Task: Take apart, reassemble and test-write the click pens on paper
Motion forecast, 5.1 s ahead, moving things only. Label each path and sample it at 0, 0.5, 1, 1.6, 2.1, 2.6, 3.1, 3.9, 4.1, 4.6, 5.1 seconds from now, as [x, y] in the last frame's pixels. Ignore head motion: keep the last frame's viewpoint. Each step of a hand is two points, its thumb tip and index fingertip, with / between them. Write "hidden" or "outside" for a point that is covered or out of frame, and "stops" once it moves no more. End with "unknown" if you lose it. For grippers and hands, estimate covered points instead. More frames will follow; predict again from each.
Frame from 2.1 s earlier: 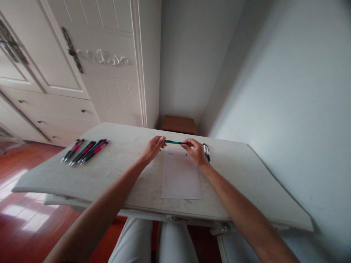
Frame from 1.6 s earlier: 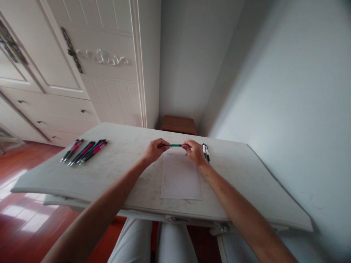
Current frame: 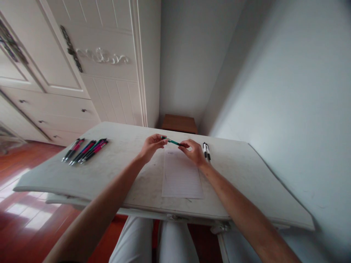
green click pen: [174, 142] [173, 143] [167, 137] [163, 136] [168, 140] [168, 140] [172, 142] stops
small pen tip cone: [186, 153] [186, 153] [186, 153] [186, 150] [183, 143] [183, 143] [183, 142] hidden hidden hidden hidden
left hand: [168, 141]/[165, 139] [169, 141]/[167, 142] [163, 135]/[161, 137] [160, 134]/[158, 136] [165, 138]/[162, 140] [165, 138]/[162, 140] [169, 143]/[166, 141] [167, 139]/[164, 141] [166, 145]/[163, 135] [167, 139]/[165, 141] [166, 137]/[163, 146]
right hand: [179, 147]/[179, 146] [178, 147]/[178, 145] [189, 138]/[188, 138] [184, 149]/[184, 151] [183, 144]/[182, 143] [183, 144]/[183, 143] [183, 144]/[183, 143] [184, 143]/[185, 143] stops

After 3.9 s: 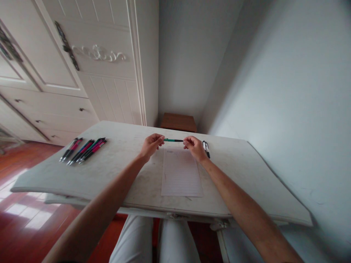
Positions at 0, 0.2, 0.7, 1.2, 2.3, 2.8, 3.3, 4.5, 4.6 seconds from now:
left hand: [166, 138]/[163, 140] [165, 144]/[163, 134] [167, 138]/[165, 140] [165, 135]/[163, 145] [167, 137]/[164, 136] [167, 138]/[165, 141] [170, 143]/[167, 141] [158, 129]/[166, 134] [161, 131]/[167, 135]
right hand: [184, 141]/[184, 142] [184, 141]/[184, 142] [185, 140]/[186, 141] [186, 140]/[186, 141] [185, 140]/[186, 141] [186, 140]/[186, 141] [188, 141]/[187, 141] [178, 146]/[179, 147] [176, 148]/[177, 149]

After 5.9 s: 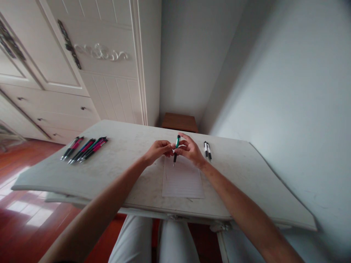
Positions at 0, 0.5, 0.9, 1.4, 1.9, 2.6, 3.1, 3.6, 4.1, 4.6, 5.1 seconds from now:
left hand: [176, 146]/[173, 152] [178, 152]/[175, 151] [178, 154]/[176, 151] [177, 154]/[178, 149] [178, 156]/[178, 151] [178, 154]/[177, 150] [178, 154]/[177, 150] [178, 154]/[177, 151] [175, 155]/[176, 150] [175, 155]/[178, 150] [177, 154]/[181, 151]
right hand: [176, 151]/[178, 134] [178, 149]/[182, 133] [178, 148]/[182, 132] [177, 149]/[182, 130] [176, 152]/[182, 134] [175, 151]/[179, 133] [174, 151]/[179, 135] [174, 151]/[179, 135] [174, 161]/[179, 133] [173, 171]/[181, 132] [173, 166]/[180, 132]

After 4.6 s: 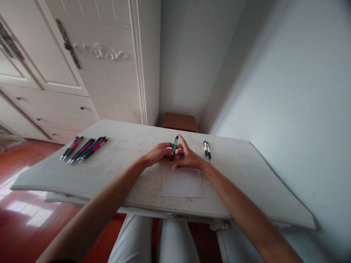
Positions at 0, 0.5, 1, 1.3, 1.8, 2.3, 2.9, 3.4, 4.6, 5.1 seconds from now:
right hand: [173, 170]/[181, 132] [173, 166]/[180, 132] [172, 166]/[179, 132] [172, 167]/[180, 132] [171, 168]/[180, 132] [171, 167]/[177, 134] [173, 163]/[178, 133] [173, 163]/[177, 134] [174, 162]/[175, 138] [174, 161]/[175, 138]

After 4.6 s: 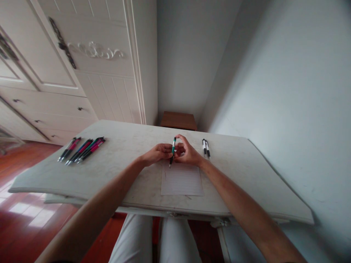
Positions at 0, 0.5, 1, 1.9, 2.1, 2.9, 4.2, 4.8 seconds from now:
green click pen: [173, 151] [173, 151] [172, 152] [168, 144] [170, 145] [171, 145] [218, 146] [212, 149]
left hand: [175, 156]/[180, 151] [175, 156]/[179, 151] [175, 157]/[179, 151] [172, 143]/[167, 145] [173, 145]/[169, 147] [174, 145]/[168, 145] [173, 143]/[169, 149] [174, 145]/[170, 150]
right hand: [173, 161]/[174, 137] [173, 160]/[174, 136] [173, 159]/[173, 137] [170, 154]/[171, 149] [171, 153]/[171, 150] [171, 154]/[171, 147] [219, 149]/[217, 152] [214, 151]/[212, 154]

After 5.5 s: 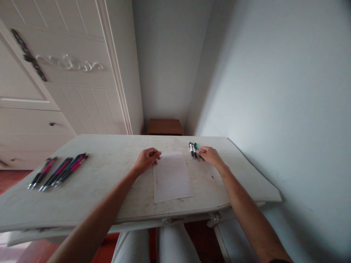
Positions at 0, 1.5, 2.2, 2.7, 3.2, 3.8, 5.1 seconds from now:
right hand: [198, 151]/[198, 155] [193, 153]/[195, 147] [192, 152]/[192, 153] [193, 151]/[193, 153] [193, 152]/[194, 155] [194, 151]/[194, 153] [191, 148]/[195, 146]

